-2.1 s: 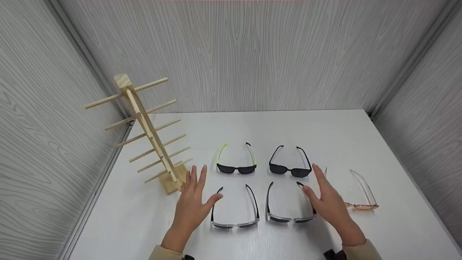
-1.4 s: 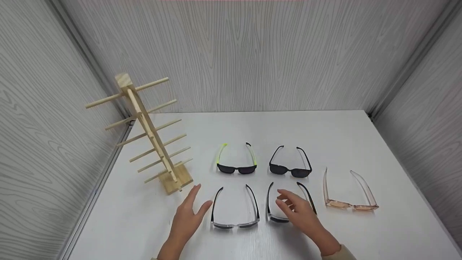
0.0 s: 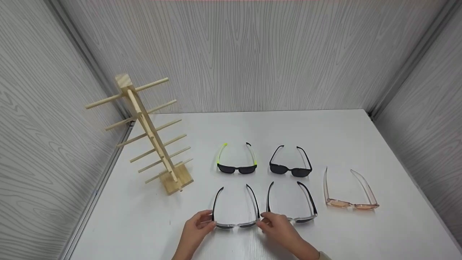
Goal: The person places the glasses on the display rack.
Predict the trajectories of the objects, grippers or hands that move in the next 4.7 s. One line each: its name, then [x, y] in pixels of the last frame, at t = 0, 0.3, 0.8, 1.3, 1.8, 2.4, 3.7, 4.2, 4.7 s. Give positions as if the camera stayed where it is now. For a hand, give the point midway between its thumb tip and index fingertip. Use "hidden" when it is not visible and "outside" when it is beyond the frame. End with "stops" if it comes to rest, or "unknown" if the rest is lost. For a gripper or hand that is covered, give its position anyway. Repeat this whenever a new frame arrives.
clear-framed sunglasses with black arms: [236, 225] [236, 225] [235, 225] [230, 220] [226, 215] [221, 210] [199, 200] [189, 194] [182, 189]
left hand: [212, 212] [211, 213] [211, 214] [205, 210] [200, 207] [195, 206] [173, 202] [162, 198] [155, 191]
right hand: [253, 216] [252, 218] [251, 218] [247, 208] [242, 200] [237, 193] [212, 179] [201, 173] [195, 172]

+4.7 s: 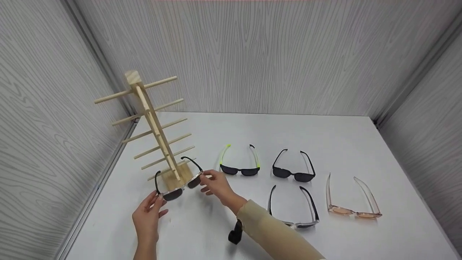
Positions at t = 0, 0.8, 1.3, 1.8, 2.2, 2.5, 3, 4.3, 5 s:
left hand: [157, 189] [155, 188] [159, 194] [170, 199] [179, 198] [186, 196] [200, 192] [228, 190] [245, 192]
right hand: [197, 172] [197, 173] [202, 177] [212, 179] [219, 180] [225, 181] [242, 182] [289, 182] [316, 189]

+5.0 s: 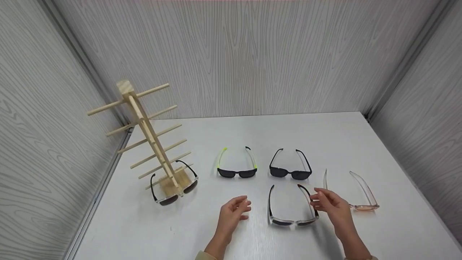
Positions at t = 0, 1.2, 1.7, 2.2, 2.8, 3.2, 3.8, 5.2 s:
clear-framed sunglasses with black arms: [295, 222] [295, 222] [295, 222] [292, 219] [285, 214] [280, 213] [272, 210] [242, 209]
left hand: [244, 194] [268, 208] [270, 209] [267, 206] [259, 201] [254, 200] [245, 199] [215, 202]
right hand: [313, 186] [314, 206] [312, 209] [310, 206] [303, 201] [298, 199] [289, 195] [258, 190]

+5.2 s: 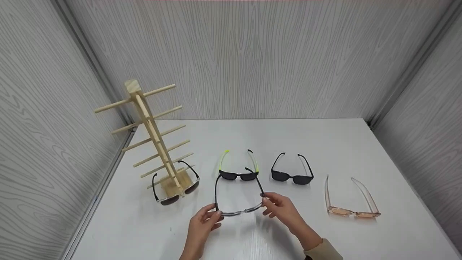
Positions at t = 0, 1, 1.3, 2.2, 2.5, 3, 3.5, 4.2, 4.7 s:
clear-framed sunglasses with black arms: [243, 212] [225, 200] [219, 197] [197, 189] [191, 190] [180, 187] stops
left hand: [216, 204] [195, 198] [190, 197] [166, 193] [160, 192] [150, 187] [148, 185] [146, 188] [152, 195]
right hand: [259, 193] [238, 179] [232, 174] [208, 168] [203, 168] [195, 166] [192, 164] [198, 168] [209, 170]

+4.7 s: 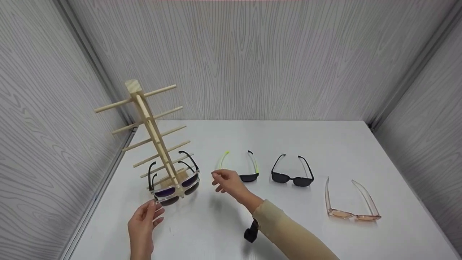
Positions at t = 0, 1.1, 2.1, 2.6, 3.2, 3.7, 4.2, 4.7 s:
left hand: [152, 195] [189, 199] [210, 187] [214, 180] [215, 172] [218, 169] stops
right hand: [209, 170] [240, 185] [260, 179] [260, 175] [255, 171] [252, 171] [254, 170] [256, 170]

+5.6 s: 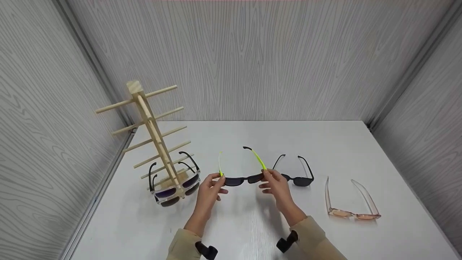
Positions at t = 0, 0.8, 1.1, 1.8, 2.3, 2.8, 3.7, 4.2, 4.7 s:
black sunglasses with neon yellow arms: [245, 178] [239, 178] [236, 176] [216, 177] [200, 177] [183, 174] [174, 174] stops
left hand: [221, 172] [213, 177] [208, 176] [187, 179] [168, 180] [152, 177] [143, 175] [141, 176] [146, 187]
right hand: [260, 167] [252, 163] [248, 160] [229, 157] [213, 157] [199, 156] [191, 156] [191, 157] [202, 164]

